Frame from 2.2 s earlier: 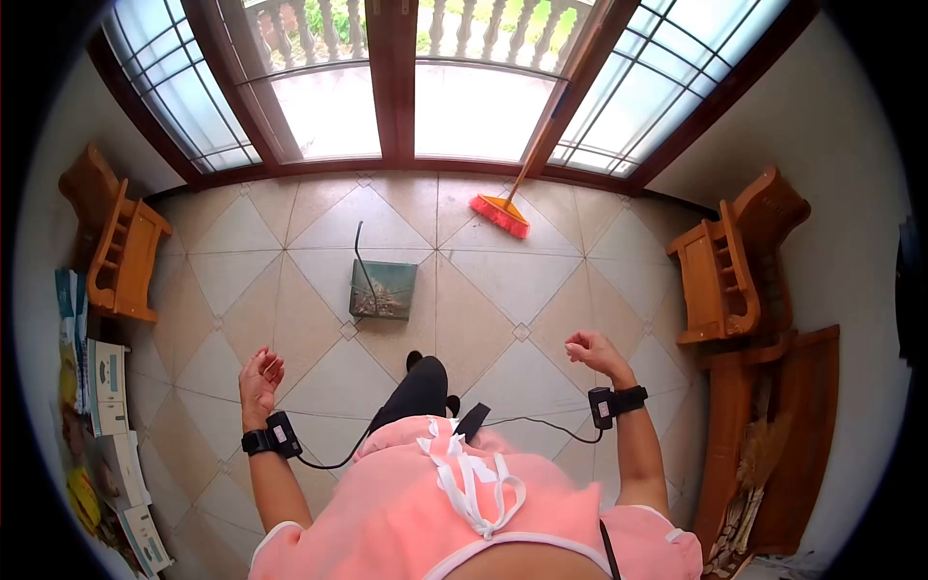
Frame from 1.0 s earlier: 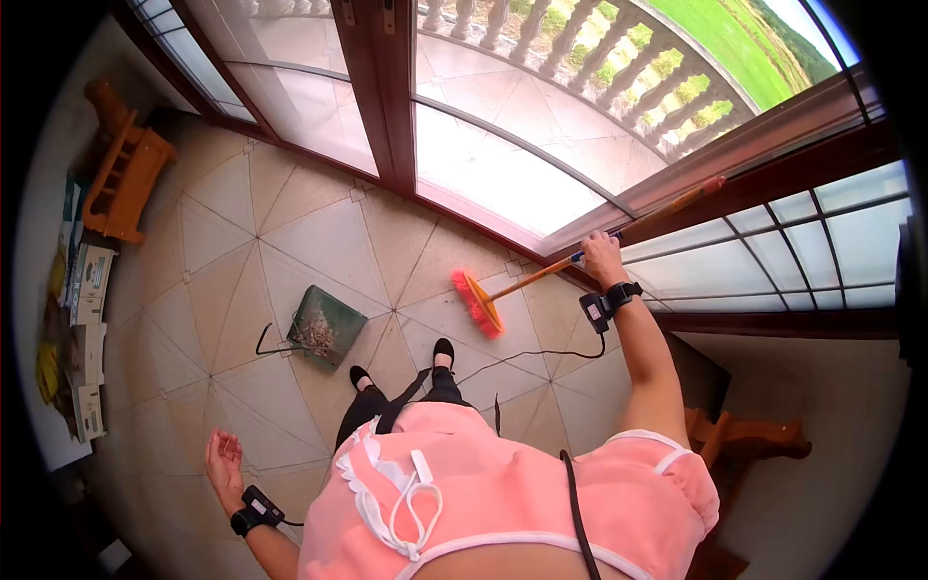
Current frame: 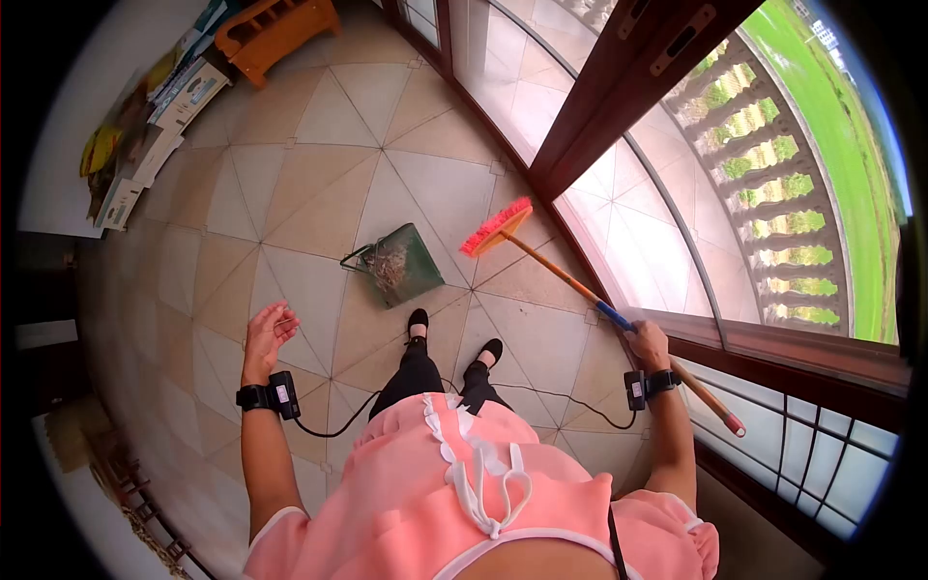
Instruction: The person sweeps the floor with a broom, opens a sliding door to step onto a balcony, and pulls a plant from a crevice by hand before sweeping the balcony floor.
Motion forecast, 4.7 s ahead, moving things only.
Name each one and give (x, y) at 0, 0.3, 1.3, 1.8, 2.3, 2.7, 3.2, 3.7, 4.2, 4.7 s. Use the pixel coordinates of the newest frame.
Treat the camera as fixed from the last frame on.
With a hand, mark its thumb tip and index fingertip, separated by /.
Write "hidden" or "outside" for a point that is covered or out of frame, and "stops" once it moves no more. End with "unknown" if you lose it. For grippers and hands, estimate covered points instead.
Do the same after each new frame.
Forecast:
orange broom with pink bristles: (574, 284) (524, 223) (527, 334) (505, 333) (491, 313) (481, 211) (517, 291) (504, 262) (477, 197) (510, 337)
left hand: (279, 308)/(286, 305) (231, 320)/(237, 318) (273, 263)/(281, 263) (246, 299)/(254, 297) (246, 301)/(254, 299) (233, 310)/(239, 308) (244, 303)/(250, 303) (268, 295)/(276, 294) (237, 308)/(243, 308) (288, 270)/(295, 270)
right hand: (629, 335)/(633, 329) (559, 256)/(561, 252) (533, 397)/(536, 388) (513, 398)/(513, 388) (505, 372)/(504, 363) (488, 244)/(487, 244) (513, 332)/(518, 323) (500, 314)/(506, 304) (470, 229)/(470, 232) (513, 410)/(515, 401)

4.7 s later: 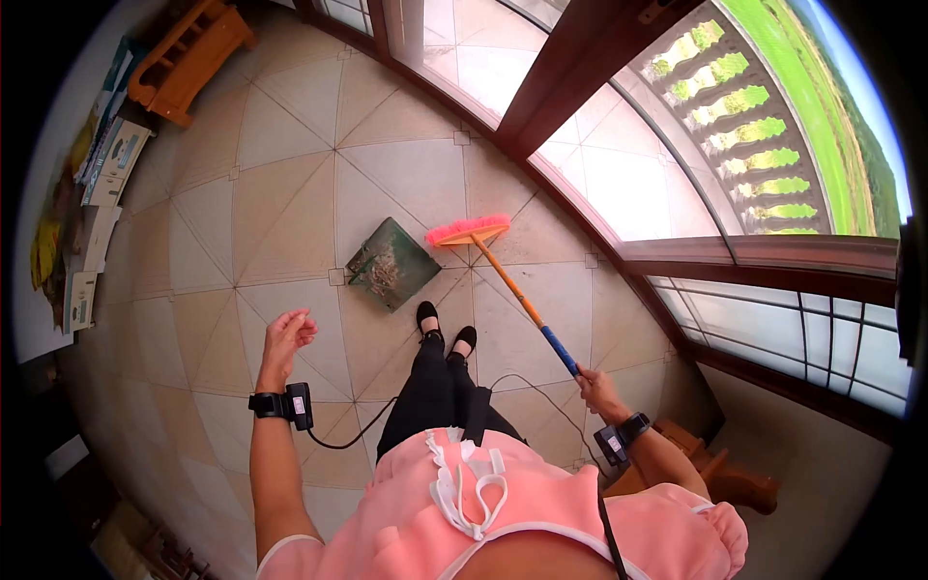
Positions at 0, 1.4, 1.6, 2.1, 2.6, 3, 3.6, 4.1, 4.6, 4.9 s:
orange broom with pink bristles: (526, 304) (527, 362) (564, 361) (567, 350) (610, 335) (576, 297) (534, 309) (571, 332) (528, 403) (584, 410)
green long-handled dustpan: (392, 264) (395, 268) (393, 265) (393, 266) (396, 266) (382, 279) (356, 295) (369, 280) (393, 272) (394, 278)
left hand: (301, 316)/(307, 312) (368, 272)/(369, 272) (362, 263)/(361, 256) (371, 273)/(368, 272) (352, 275)/(355, 287) (327, 300)/(333, 310) (304, 308)/(310, 317) (310, 292)/(314, 302) (340, 290)/(338, 299) (359, 291)/(355, 299)
right hand: (580, 378)/(578, 369) (517, 441)/(514, 433) (546, 434)/(540, 431) (545, 414)/(538, 413) (583, 377)/(578, 378) (551, 342)/(549, 346) (532, 382)/(530, 379) (551, 400)/(549, 396) (490, 473)/(495, 461) (546, 443)/(546, 438)

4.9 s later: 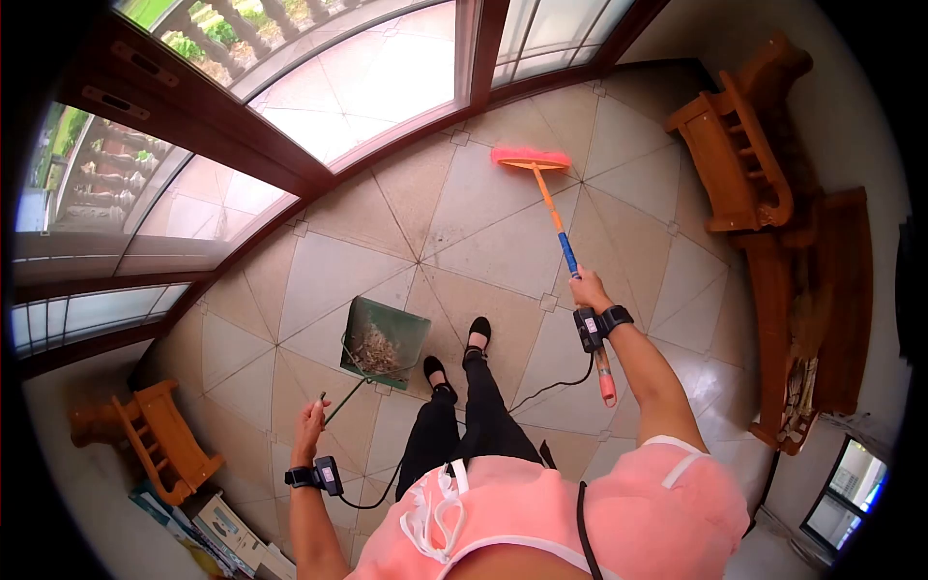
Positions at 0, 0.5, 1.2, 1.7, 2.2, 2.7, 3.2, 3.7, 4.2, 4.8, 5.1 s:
orange broom with pink bristles: (555, 216) (507, 355) (547, 307) (500, 358) (466, 363) (539, 306) (434, 401) (417, 358) (379, 436) (372, 439) (356, 396)
green long-handled dustpan: (383, 342) (391, 364) (371, 362) (360, 378) (360, 371) (359, 367) (352, 367) (341, 376) (340, 382) (330, 397) (325, 404)
left hand: (322, 396)/(332, 401) (328, 396)/(336, 402) (324, 401)/(329, 405) (325, 400)/(330, 403) (336, 389)/(341, 391) (340, 386)/(345, 388) (344, 380)/(348, 382) (340, 383)/(343, 383) (336, 385)/(340, 383) (328, 397)/(331, 397) (321, 410)/(325, 409)
right hand: (575, 273)/(571, 269) (536, 440)/(534, 426) (548, 371)/(549, 371) (525, 434)/(524, 429) (509, 441)/(507, 436) (544, 368)/(544, 369) (470, 484)/(471, 466) (465, 440)/(466, 419) (455, 508)/(452, 486) (437, 501)/(435, 483) (424, 465)/(424, 444)

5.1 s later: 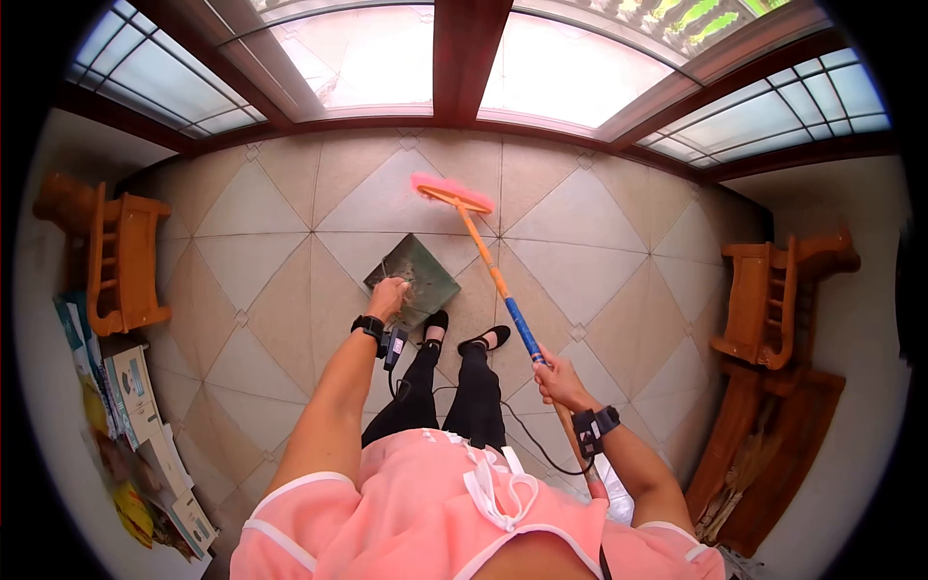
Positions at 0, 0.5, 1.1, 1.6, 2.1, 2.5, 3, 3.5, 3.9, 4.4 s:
orange broom with pink bristles: (496, 275) (463, 321) (437, 296) (482, 278) (501, 350) (433, 357) (408, 378) (454, 383) (484, 362) (511, 378)
green long-handled dustpan: (412, 281) (399, 293) (380, 296) (377, 298) (373, 346) (356, 405) (357, 453) (365, 457) (371, 428) (385, 385)
left hand: (407, 284)/(405, 287) (397, 292)/(395, 296) (384, 297)/(382, 302) (363, 313)/(365, 317) (332, 367)/(336, 369) (319, 434)/(327, 433) (328, 485)/(334, 482) (336, 481)/(343, 479) (343, 454)/(351, 453) (371, 401)/(372, 399)
right hand: (534, 367)/(533, 350) (521, 397)/(514, 385) (490, 371)/(484, 356) (538, 361)/(539, 338) (538, 421)/(537, 416) (494, 412)/(492, 404) (474, 409)/(475, 405) (519, 431)/(515, 418) (534, 414)/(531, 404) (548, 447)/(545, 441)

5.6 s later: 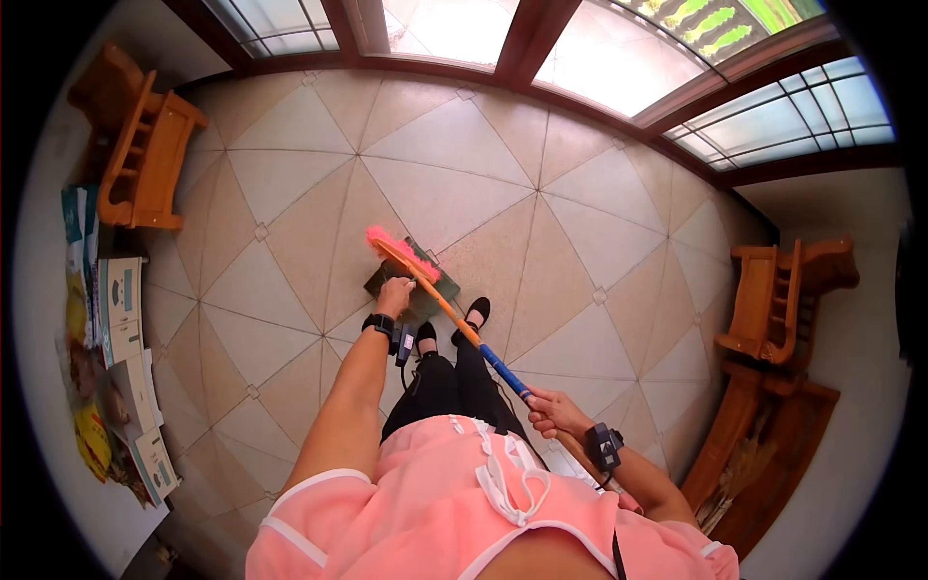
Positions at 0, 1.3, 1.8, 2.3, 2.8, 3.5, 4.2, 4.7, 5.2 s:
orange broom with pink bristles: (464, 326) (433, 357) (477, 304) (563, 188) (567, 91) (514, 40) (537, 25) (587, 45) (628, 26)
green long-handled dustpan: (412, 283) (383, 300) (400, 283) (413, 208) (427, 157) (412, 132) (442, 126) stops
left hand: (414, 283)/(410, 287) (382, 310)/(382, 314) (370, 272)/(368, 283) (387, 207)/(385, 215) (397, 148)/(397, 156) (406, 116)/(404, 125) (517, 22)/(516, 18) (623, 85)/(626, 83) (652, 42)/(645, 44)
right hand: (530, 400)/(522, 397) (503, 429)/(498, 427) (556, 383)/(553, 383) (608, 243)/(608, 246) (616, 135)/(620, 137) (569, 57)/(570, 59) (594, 54)/(583, 58) (648, 48)/(639, 51) (716, 17)/(708, 14)

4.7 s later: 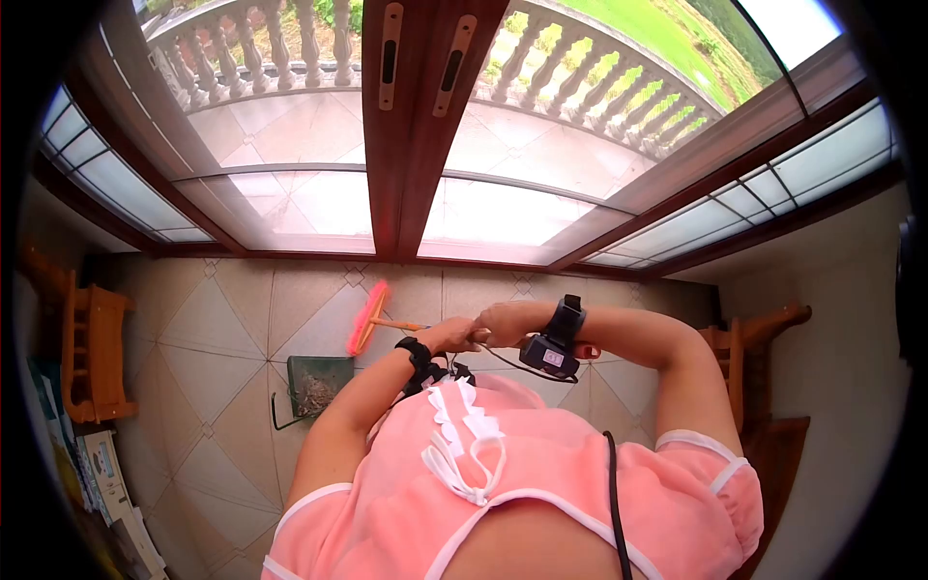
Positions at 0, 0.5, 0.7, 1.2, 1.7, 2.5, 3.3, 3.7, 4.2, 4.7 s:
orange broom with pink bristles: (420, 329) (467, 293) (465, 302) (449, 357) (445, 352) (455, 352) (444, 353) (421, 345) (376, 303) (417, 278)
wood-framed sliding glass door: (580, 130) (580, 130) (580, 130) (580, 130) (580, 130) (580, 130) (580, 130) (595, 81) (629, 120) (695, 176)
left hand: (475, 352)/(481, 342) (501, 310)/(496, 302) (483, 311)/(487, 312) (491, 336)/(486, 316) (475, 288)/(480, 290) (487, 294)/(493, 296) (445, 341)/(466, 339) (433, 375)/(441, 363) (382, 313)/(383, 312) (409, 280)/(405, 278)
right hand: (489, 341)/(481, 335) (602, 240)/(592, 224) (551, 232)/(545, 228) (427, 225)/(425, 224) (410, 217)/(409, 200) (397, 249)/(388, 238) (467, 111)/(451, 89) (477, 95)/(465, 78) (549, 110)/(534, 91) (654, 165)/(643, 142)

